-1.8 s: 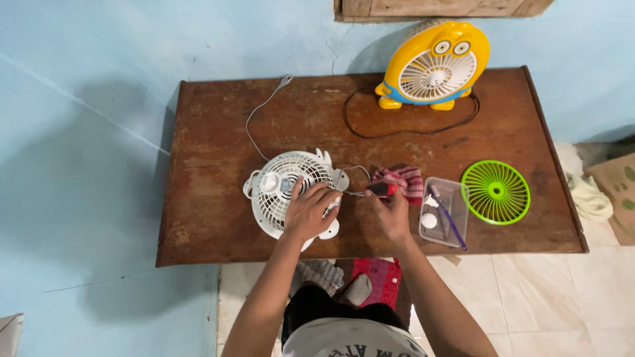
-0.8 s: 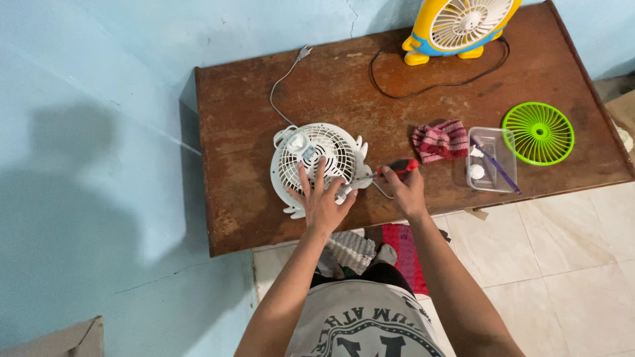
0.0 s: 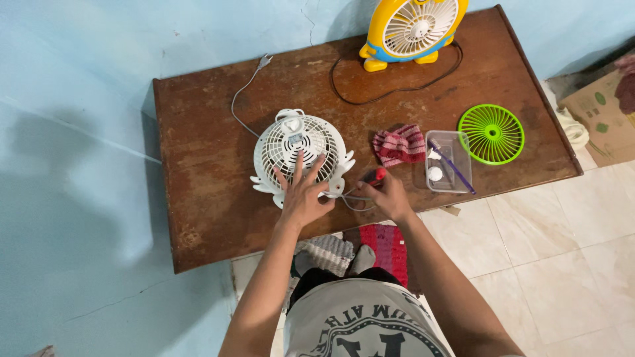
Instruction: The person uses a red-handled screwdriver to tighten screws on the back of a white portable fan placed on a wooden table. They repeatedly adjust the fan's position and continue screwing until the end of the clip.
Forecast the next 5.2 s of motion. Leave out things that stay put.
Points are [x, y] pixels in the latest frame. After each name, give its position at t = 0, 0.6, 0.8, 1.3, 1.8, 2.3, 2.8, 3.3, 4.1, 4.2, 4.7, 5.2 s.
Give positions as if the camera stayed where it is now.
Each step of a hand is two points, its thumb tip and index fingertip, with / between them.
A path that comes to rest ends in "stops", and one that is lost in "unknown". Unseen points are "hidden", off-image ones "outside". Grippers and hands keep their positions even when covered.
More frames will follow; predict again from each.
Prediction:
red-handled screwdriver: [371, 178] [354, 178] [347, 179] [346, 176] [345, 180] [345, 175] [346, 180] stops
left hand: [332, 201]/[328, 193] [303, 202]/[330, 185] [295, 202]/[329, 183] [331, 202]/[334, 174] [340, 181]/[348, 172] [346, 179]/[348, 170] [355, 184]/[349, 175] [355, 186]/[351, 176] [352, 183]/[359, 172] stops
right hand: [361, 185]/[366, 180] [345, 188]/[352, 178] [342, 189]/[346, 178] [338, 187]/[346, 171] [341, 190]/[343, 172] [343, 186]/[346, 171] [345, 186]/[345, 174] [344, 190]/[347, 176] [346, 186]/[348, 173] [344, 188]/[345, 174] stops

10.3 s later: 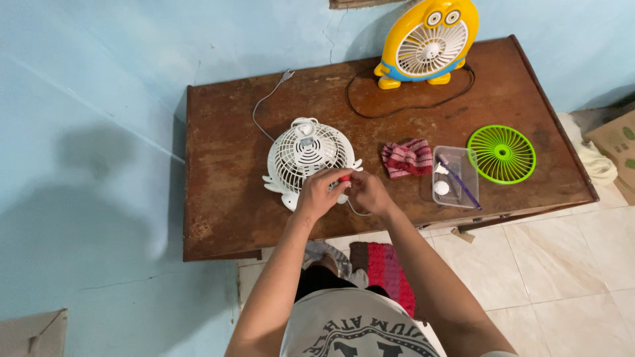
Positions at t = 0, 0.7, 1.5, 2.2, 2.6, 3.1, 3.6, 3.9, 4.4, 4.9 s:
left hand: [352, 181]/[351, 169] [352, 177]/[338, 171] [347, 175]/[348, 164] [347, 168]/[344, 162] [346, 168]/[339, 161] [351, 176]/[344, 167] stops
right hand: [345, 190]/[345, 179] [339, 186]/[345, 169] [342, 185]/[342, 171] [343, 178]/[345, 165] [340, 179]/[343, 163] [341, 184]/[347, 172] [339, 184]/[343, 171] [341, 188]/[343, 174] [338, 188]/[343, 171] [340, 183]/[342, 168]

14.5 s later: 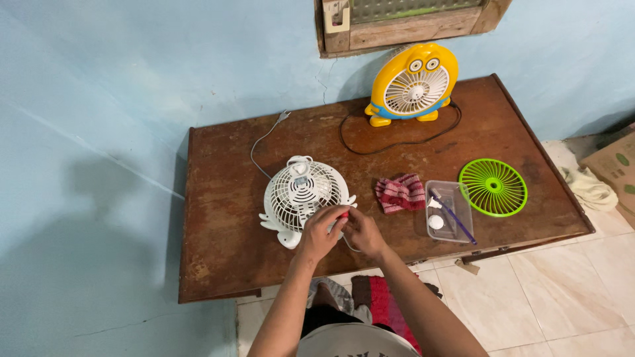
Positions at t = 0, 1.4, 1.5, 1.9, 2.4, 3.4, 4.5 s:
left hand: [347, 218]/[347, 205] [342, 220]/[345, 207] [343, 219]/[343, 208] [345, 217]/[346, 205] [345, 219]/[348, 211] [344, 220]/[346, 207] [342, 216]/[331, 212]

